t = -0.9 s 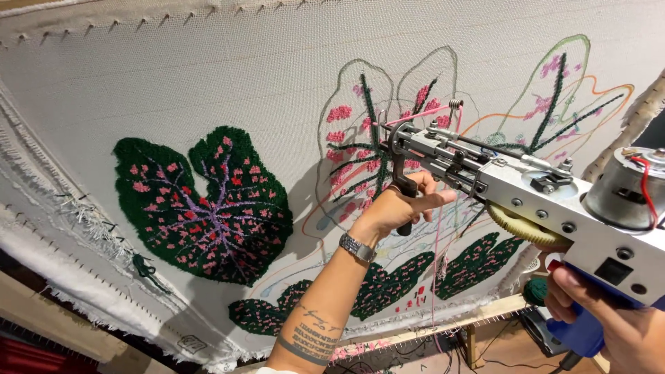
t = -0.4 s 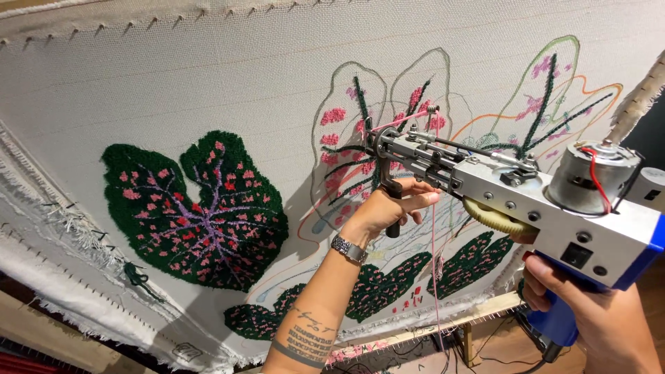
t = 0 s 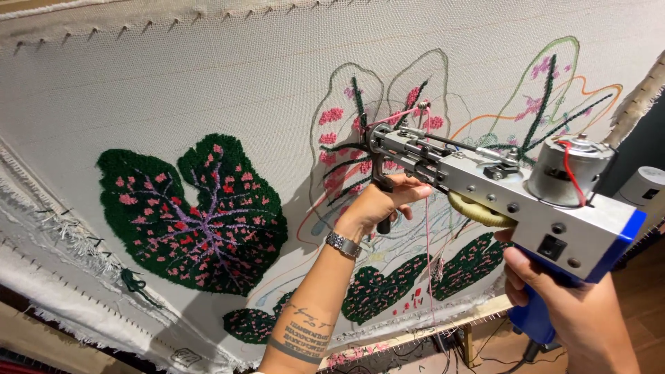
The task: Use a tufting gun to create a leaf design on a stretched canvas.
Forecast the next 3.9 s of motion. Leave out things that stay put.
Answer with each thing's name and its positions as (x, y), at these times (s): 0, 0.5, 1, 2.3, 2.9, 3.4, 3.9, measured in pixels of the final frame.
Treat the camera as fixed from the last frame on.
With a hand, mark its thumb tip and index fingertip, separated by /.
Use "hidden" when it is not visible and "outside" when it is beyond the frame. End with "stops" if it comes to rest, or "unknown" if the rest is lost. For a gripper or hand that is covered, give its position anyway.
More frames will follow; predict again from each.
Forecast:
silver and blue tufting gun: (497, 192) (486, 187) (491, 184) (551, 214) (539, 214) (533, 209) (542, 214)
left hand: (426, 191)/(426, 191) (416, 175)/(420, 175) (418, 171)/(426, 160) (353, 138)/(351, 130) (355, 138)/(352, 129) (367, 144)/(356, 139) (361, 141)/(355, 136)
right hand: (510, 257)/(509, 244) (489, 242)/(492, 241) (504, 242)/(503, 233) (577, 286)/(567, 264) (570, 288)/(567, 271) (563, 280)/(560, 265) (572, 288)/(568, 273)

